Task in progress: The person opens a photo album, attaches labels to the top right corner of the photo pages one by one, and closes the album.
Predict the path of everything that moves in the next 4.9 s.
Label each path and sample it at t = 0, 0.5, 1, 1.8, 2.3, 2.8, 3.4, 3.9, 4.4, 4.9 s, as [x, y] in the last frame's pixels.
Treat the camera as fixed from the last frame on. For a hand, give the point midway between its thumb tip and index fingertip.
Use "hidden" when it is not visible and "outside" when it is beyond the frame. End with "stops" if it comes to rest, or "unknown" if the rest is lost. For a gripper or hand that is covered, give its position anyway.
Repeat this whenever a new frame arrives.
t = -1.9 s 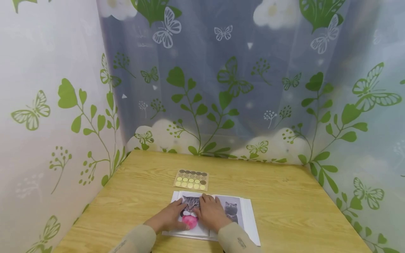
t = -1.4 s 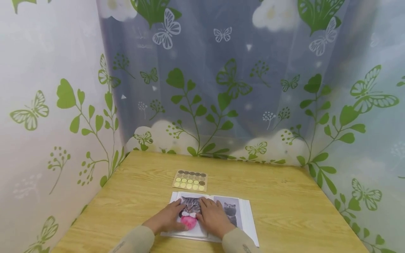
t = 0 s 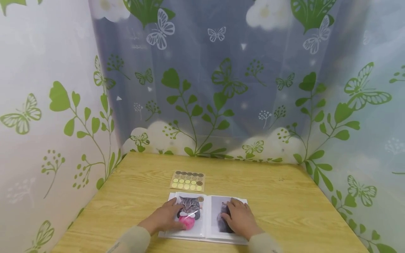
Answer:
sheet of round stickers: [187, 181] [187, 181] [187, 181] [187, 181] [189, 182] [187, 182] [188, 175] [188, 172] [194, 174] [204, 178]
round brown label: [199, 183] [199, 183] [199, 183] [199, 183] [199, 183] [199, 183] [197, 177] [196, 175] [202, 177] [212, 181]
left hand: [186, 212] [185, 208] [181, 198] [180, 178] [178, 181] [178, 184] [179, 179] [178, 177] [183, 178] [192, 180]
right hand: [224, 204] [231, 205] [231, 206] [231, 207] [231, 207] [231, 208] [231, 207] [231, 207] [231, 206] [232, 201]

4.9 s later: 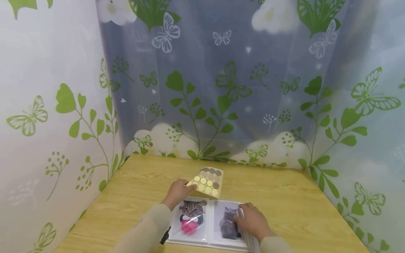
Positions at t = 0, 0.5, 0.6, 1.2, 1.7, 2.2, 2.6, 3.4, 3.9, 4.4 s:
sheet of round stickers: [208, 182] [217, 186] [219, 187] [221, 188] [227, 186] [221, 187] [215, 186] stops
round brown label: [216, 186] [225, 191] [227, 192] [228, 194] [228, 188] [222, 189] [219, 192] [218, 196] stops
left hand: [195, 183] [203, 187] [204, 188] [202, 185] [216, 193] [215, 189] [215, 190] stops
right hand: [235, 206] [234, 191] [233, 190] [233, 193] [232, 186] [227, 192] [223, 189] [219, 193] stops

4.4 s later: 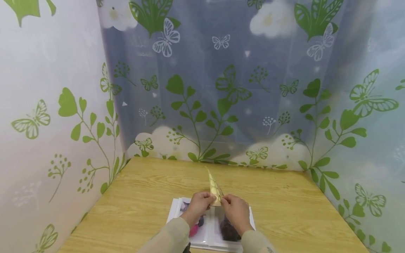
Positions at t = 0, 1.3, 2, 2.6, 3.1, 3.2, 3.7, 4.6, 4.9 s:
sheet of round stickers: [215, 189] [198, 187] [185, 180] [183, 182] stops
round brown label: [221, 198] [234, 198] [239, 202] [241, 201] [242, 202] [242, 202] [239, 202] [234, 208] [234, 209]
left hand: [216, 195] [197, 185] [180, 182] [189, 188] [206, 208] [206, 212] [203, 217] stops
right hand: [220, 195] [235, 195] [240, 198] [242, 198] [244, 198] [243, 198] [238, 199] [232, 207] [232, 209]

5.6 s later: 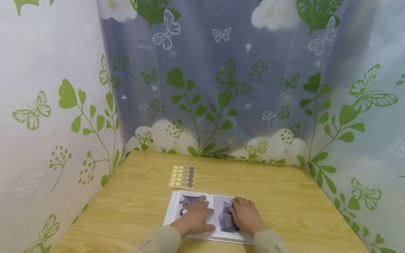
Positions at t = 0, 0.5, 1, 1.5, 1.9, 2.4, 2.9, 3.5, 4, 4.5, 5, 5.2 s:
right hand: [230, 200] [228, 200] [227, 201] [227, 204] [230, 203] [231, 201] [227, 199] [227, 202] [230, 203] [231, 204] [238, 206] [239, 206]

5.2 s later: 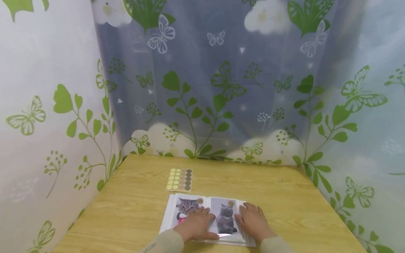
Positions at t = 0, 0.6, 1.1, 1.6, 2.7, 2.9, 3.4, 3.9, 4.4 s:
left hand: [217, 221] [215, 221] [214, 220] [190, 205] [175, 205] stops

